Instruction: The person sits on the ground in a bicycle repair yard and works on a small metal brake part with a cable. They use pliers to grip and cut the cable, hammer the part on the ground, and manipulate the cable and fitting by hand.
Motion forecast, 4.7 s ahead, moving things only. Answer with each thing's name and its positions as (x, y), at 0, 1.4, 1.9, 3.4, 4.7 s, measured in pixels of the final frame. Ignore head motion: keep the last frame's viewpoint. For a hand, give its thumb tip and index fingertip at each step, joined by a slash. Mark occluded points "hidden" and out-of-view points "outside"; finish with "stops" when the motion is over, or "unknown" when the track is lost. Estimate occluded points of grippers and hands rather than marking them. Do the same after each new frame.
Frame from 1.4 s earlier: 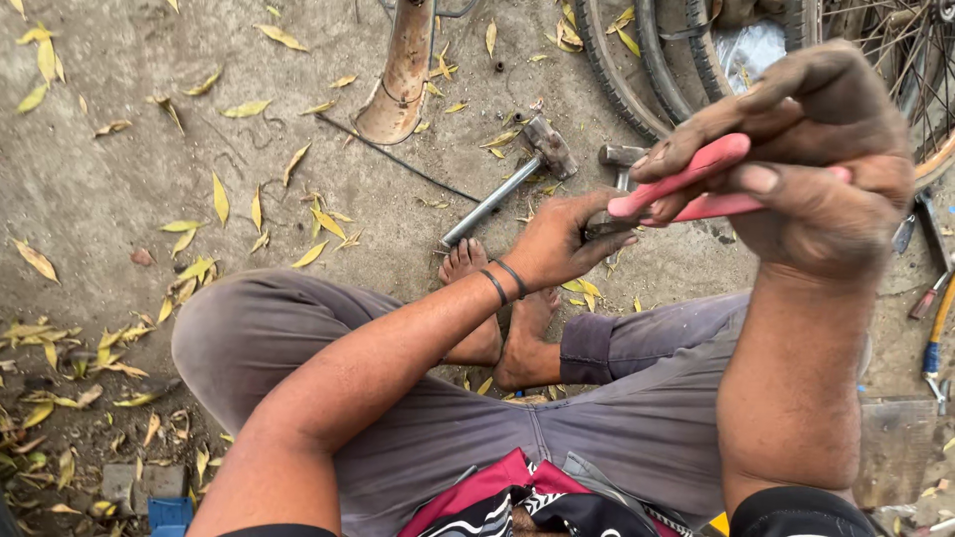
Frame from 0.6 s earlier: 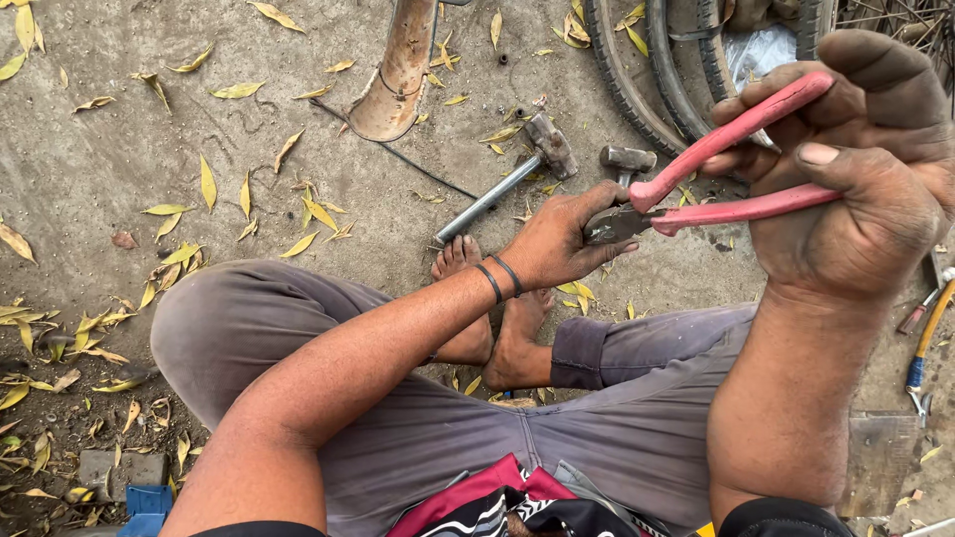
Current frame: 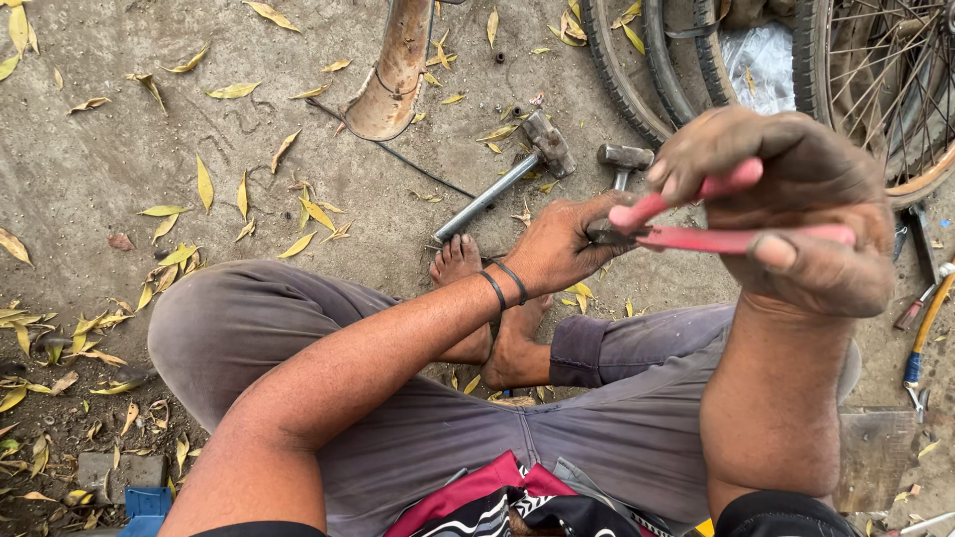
pink-handled pliers: (686, 218) hidden hidden hidden (553, 229)
brake rod with curved silver bracket: hidden (579, 147) (558, 220) (583, 193) (586, 178)
left hand: (630, 250)/(636, 205) (576, 203)/(624, 130) (551, 213)/(583, 184) (581, 194)/(566, 183) (611, 176)/(578, 180)
right hand: (765, 236)/(729, 156) (673, 179)/(673, 156) (537, 240)/(535, 237) (562, 212)/(566, 215) (576, 200)/(579, 196)

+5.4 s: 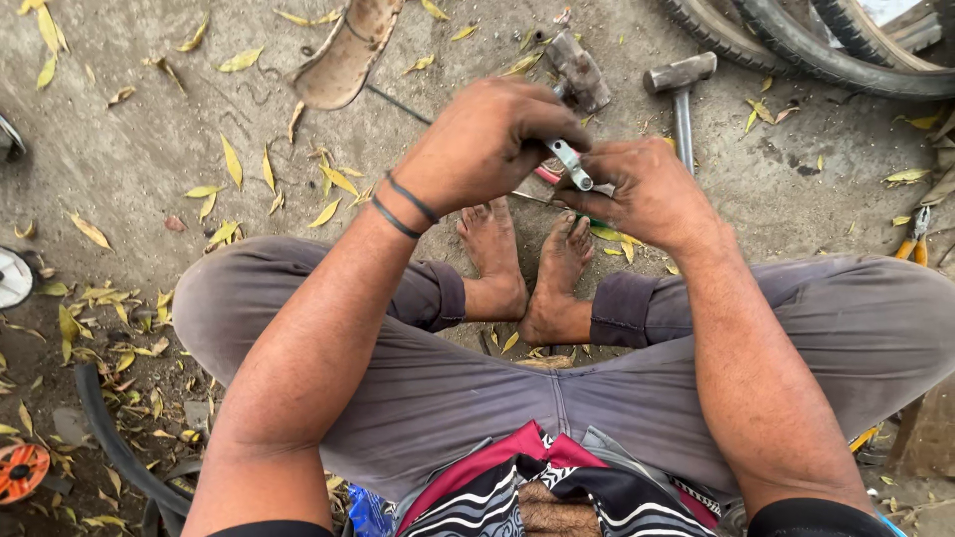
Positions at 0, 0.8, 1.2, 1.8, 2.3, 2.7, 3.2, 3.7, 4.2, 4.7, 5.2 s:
pink-handled pliers: (555, 178) (555, 178) (555, 178) (555, 178) (555, 178) (555, 178) (555, 178) (555, 178) (555, 178) (555, 178) (580, 181)
large steel-handled hammer: (564, 87) (564, 87) (542, 107) (526, 81) stops
brake rod with curved silver bracket: (571, 167) (600, 133) (634, 141) (637, 141) (650, 143) (678, 140) (685, 141) (659, 147) (688, 148) (521, 38) (521, 38)
thin dark rod with eyelet: (409, 110) (409, 110) (409, 110) (409, 110) (452, 132) (476, 144) (516, 166) (559, 184) (550, 185) (540, 187) (514, 192)
left hand: (550, 156)/(584, 135) (508, 110)/(546, 65) (465, 175)/(466, 170) (468, 125)/(468, 112) (483, 120)/(484, 110) (529, 58)/(526, 57) (561, 65)/(553, 68) (595, 79)/(588, 62) (614, 149)/(610, 145) (590, 114)/(581, 111) (605, 109)/(600, 99)
right hand: (566, 200)/(575, 176) (569, 171)/(583, 157) (618, 112)/(618, 128) (612, 104)/(612, 130) (617, 131)/(612, 147) (653, 122)/(640, 136) (661, 122)/(647, 139) (639, 130)/(625, 143) (674, 138)/(659, 133) (616, 161)/(628, 144) (602, 203)/(615, 178)

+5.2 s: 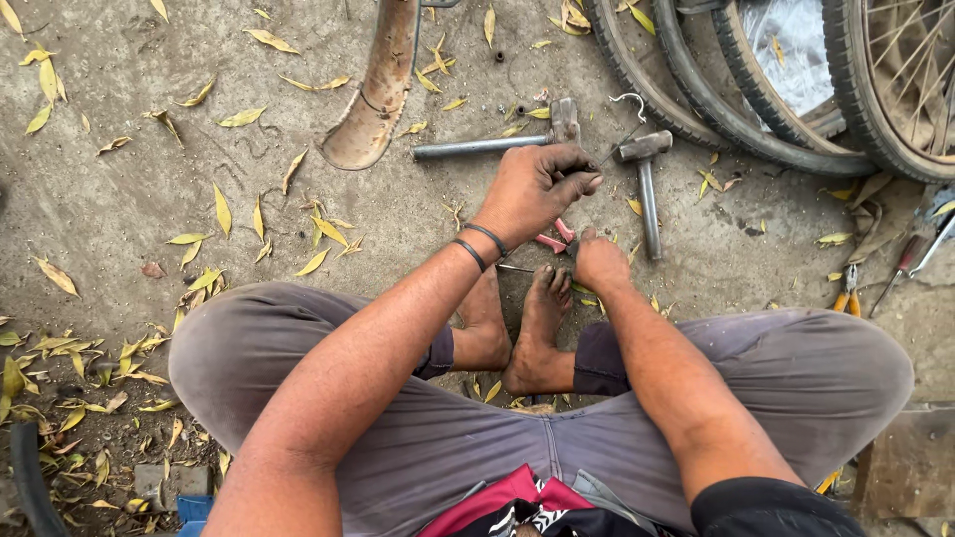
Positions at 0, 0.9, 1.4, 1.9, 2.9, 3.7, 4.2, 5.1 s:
pink-handled pliers: (564, 240) (717, 328) (737, 202) (639, 192) (650, 196) (647, 193) (667, 206) (627, 240)
thin dark rod with eyelet: (525, 246) (505, 240) (535, 248) (530, 233) hidden (533, 253) (528, 257) (518, 267)
left hand: (594, 180)/(589, 171) (554, 162)/(556, 152) (568, 189)/(580, 179) (577, 166)/(583, 157) (604, 241)/(612, 231) (618, 207)/(622, 192) (607, 214)/(606, 195) (598, 204)/(605, 188)
right hand: (581, 259)/(592, 237) (648, 310)/(633, 311) (685, 239)/(716, 228) (636, 239)/(650, 206) (656, 193)/(664, 146) (655, 210)/(657, 169) (684, 227)/(709, 174) (610, 262)/(599, 251)

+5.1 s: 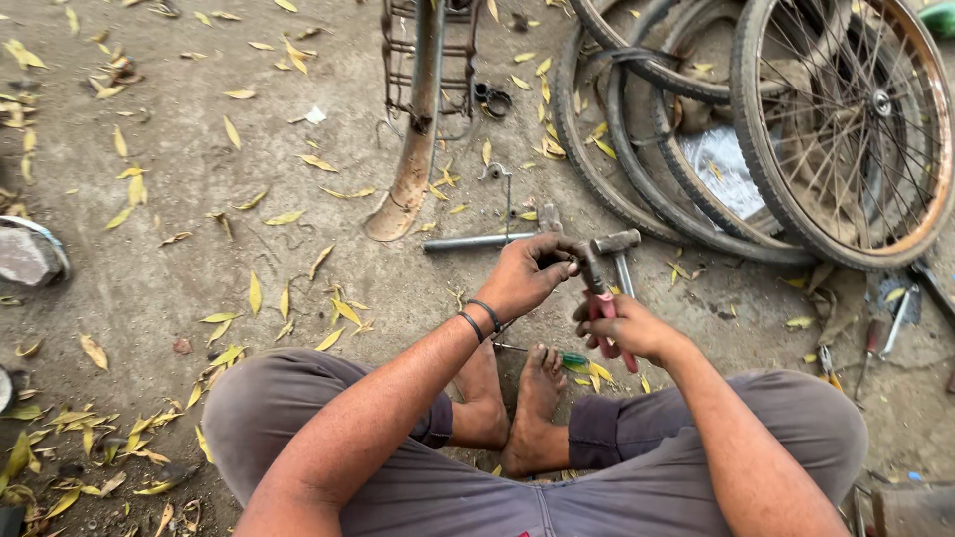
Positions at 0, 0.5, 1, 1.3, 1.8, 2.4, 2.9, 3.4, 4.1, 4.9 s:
pink-handled pliers: (603, 303) (609, 289) (609, 268) (616, 272) (582, 266) (603, 257) (612, 259) (596, 288) (608, 275) (612, 253)
thin dark rod with eyelet: (510, 321) (510, 318) (510, 316) (517, 306) (530, 290) (538, 286) (522, 308) (529, 296) (519, 313) hidden
left hand: (574, 270)/(579, 258) (565, 257)/(567, 251) (567, 253)/(572, 250) (569, 281)/(571, 282) (549, 251)/(551, 251) (556, 246)/(561, 240) (565, 267)/(569, 264) (558, 255)/(562, 253) (573, 272)/(578, 267) (573, 256)/(573, 250)
right hand: (592, 326)/(582, 318) (594, 311)/(591, 303) (622, 297)/(634, 264) (629, 282)/(636, 256) (597, 307)/(609, 266) (618, 280)/(617, 244) (625, 276)/(627, 250) (601, 320)/(624, 283) (627, 293)/(634, 269) (618, 279)/(619, 262)

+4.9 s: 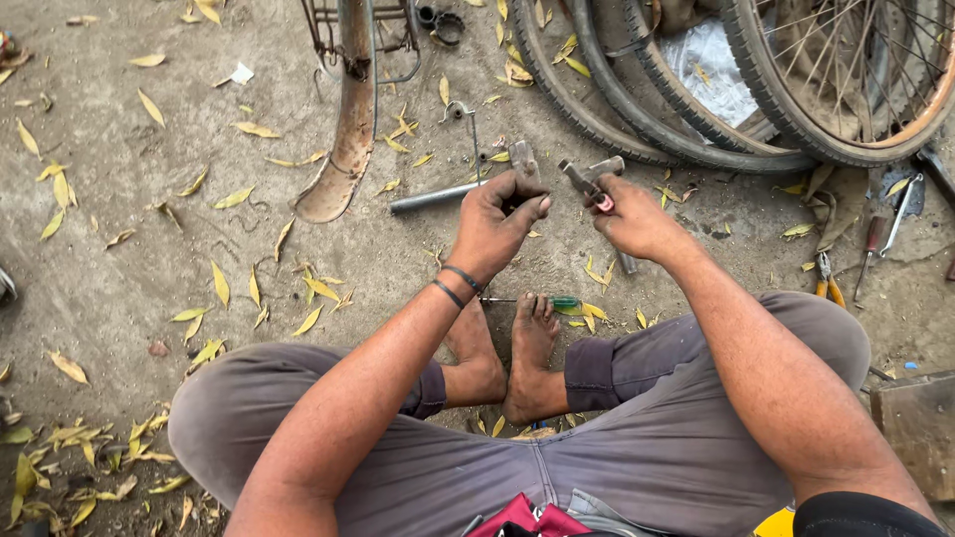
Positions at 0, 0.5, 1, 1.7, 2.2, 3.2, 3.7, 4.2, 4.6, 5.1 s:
pink-handled pliers: (591, 191) (583, 203) (588, 198) (589, 192) (589, 189) (602, 210) (616, 215) (624, 199) (610, 213) (603, 201)
left hand: (545, 204)/(545, 197) (542, 204)/(544, 196) (552, 218)/(553, 213) (550, 207)/(551, 195) (549, 207)/(548, 200) (557, 238)/(559, 232) (550, 230)/(552, 222) (554, 222)/(555, 215) (546, 221)/(547, 218) (540, 206)/(545, 194)
right hand: (600, 219)/(600, 200) (606, 232)/(616, 198) (608, 209)/(608, 177) (598, 219)/(595, 181) (598, 220)/(598, 202) (591, 191)/(589, 169) (607, 211)/(606, 193) (609, 203)/(608, 185) (601, 235)/(602, 208) (589, 221)/(593, 192)

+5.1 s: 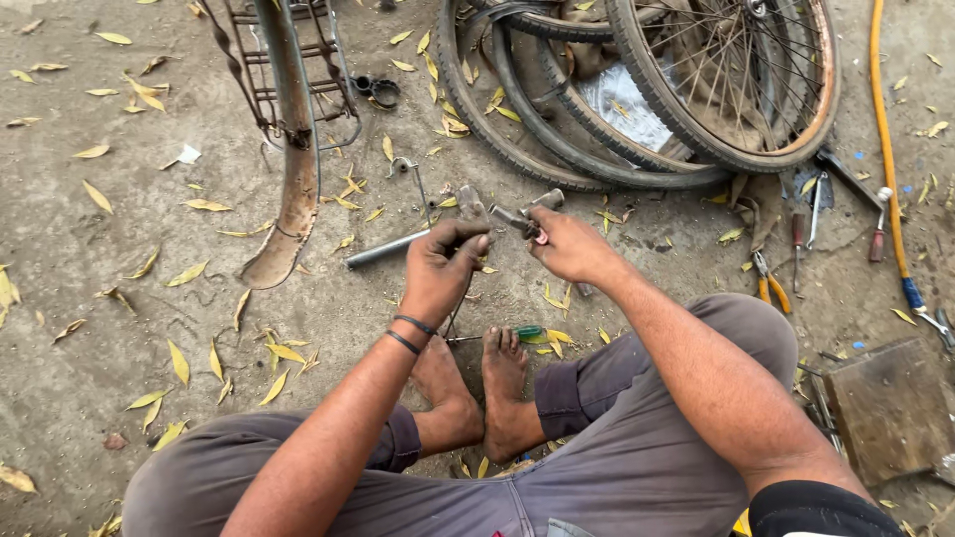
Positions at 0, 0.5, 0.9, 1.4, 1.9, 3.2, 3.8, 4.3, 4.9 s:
pink-handled pliers: (530, 230) (525, 225) (526, 231) (523, 240) (517, 258) (515, 313) stops
brake rod with curved silver bracket: (424, 206) (424, 206) (424, 206) (424, 206) (424, 206) (420, 264) (460, 267) (453, 274) (497, 261)
thin dark rod with eyelet: (463, 295) (457, 277) (456, 278) (453, 281) (442, 279) (426, 276) (441, 274) (438, 281) (386, 264)
left hand: (482, 242)/(485, 230) (470, 229)/(467, 222) (467, 227)/(464, 220) (467, 228)/(458, 226) (458, 219)/(446, 215) (425, 194)/(415, 204) (449, 218)/(450, 209) (450, 217)/(449, 212) (427, 229)/(420, 226)
right hand: (534, 250)/(534, 222) (534, 245)/(540, 226) (537, 251)/(546, 235) (545, 257)/(548, 240) (548, 272)/(549, 255) (427, 283)/(429, 273) (491, 197)/(490, 195) (481, 194)/(478, 198) (530, 163)/(519, 186)

